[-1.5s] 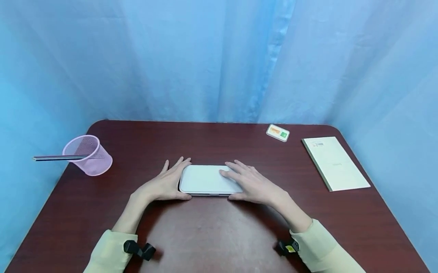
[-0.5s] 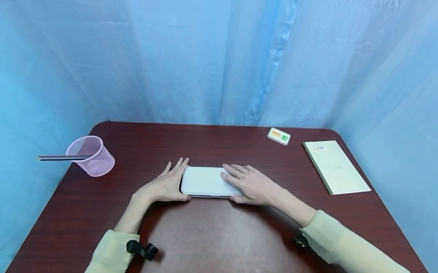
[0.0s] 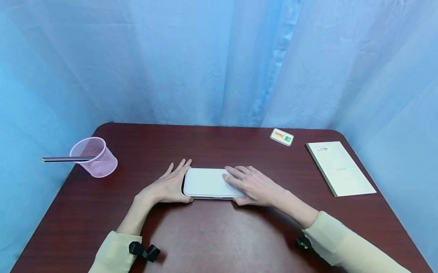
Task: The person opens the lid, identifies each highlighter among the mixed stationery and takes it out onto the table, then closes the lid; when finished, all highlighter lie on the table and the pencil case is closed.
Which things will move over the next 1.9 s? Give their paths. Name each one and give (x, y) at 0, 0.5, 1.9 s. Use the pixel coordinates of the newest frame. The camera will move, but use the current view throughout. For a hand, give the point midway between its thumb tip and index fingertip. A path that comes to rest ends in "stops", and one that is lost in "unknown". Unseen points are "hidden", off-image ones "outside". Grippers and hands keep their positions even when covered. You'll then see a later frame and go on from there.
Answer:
right hand: (231, 186) (231, 186) (235, 175)

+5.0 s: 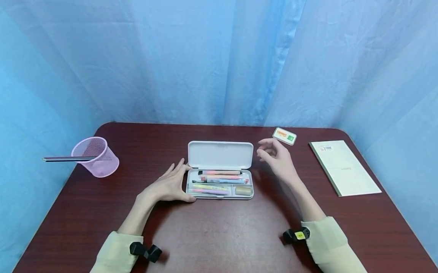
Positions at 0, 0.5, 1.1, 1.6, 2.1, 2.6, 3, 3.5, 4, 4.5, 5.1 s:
pink-orange highlighter: (222, 173) (222, 173) (222, 173) (222, 173) (223, 173) (224, 173) (225, 173) (226, 173) (260, 165) (278, 159) (277, 163)
right hand: (261, 147) (246, 160) (234, 173) (233, 175) (233, 175) (234, 175) (235, 175) (236, 174) (269, 165) (287, 159) (286, 162)

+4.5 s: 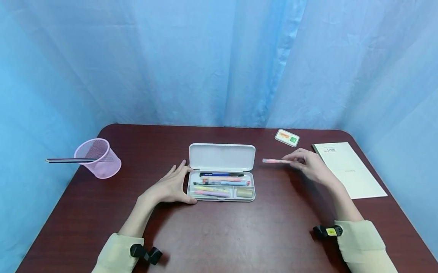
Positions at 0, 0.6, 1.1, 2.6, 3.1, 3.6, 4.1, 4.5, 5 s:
right hand: (289, 161) (288, 164) (288, 165) (289, 165) (290, 165) (290, 164) (256, 166) (233, 176) (233, 179)

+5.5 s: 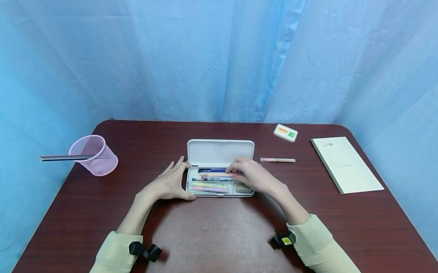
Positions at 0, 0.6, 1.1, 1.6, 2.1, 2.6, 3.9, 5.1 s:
peach-pink highlighter: (220, 174) (220, 174) (221, 173) (266, 166) (278, 163) (278, 166) stops
right hand: (232, 176) (232, 175) (233, 174) (271, 167) (284, 164) (284, 166) stops

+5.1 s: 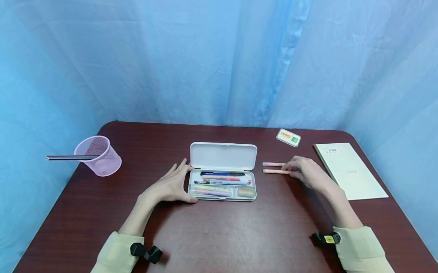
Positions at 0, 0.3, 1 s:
right hand: (289, 172) (289, 171) (276, 169)

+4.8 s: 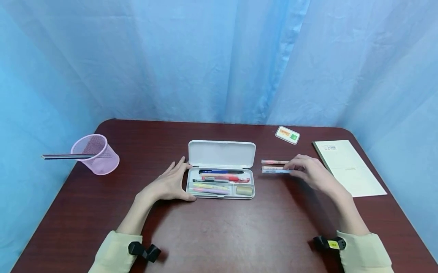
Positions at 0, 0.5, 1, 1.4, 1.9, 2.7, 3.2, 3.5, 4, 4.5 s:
right hand: (289, 172) (290, 172) (289, 174) (289, 175) (289, 176) (289, 175) (274, 166) (246, 170) (233, 175) (233, 177)

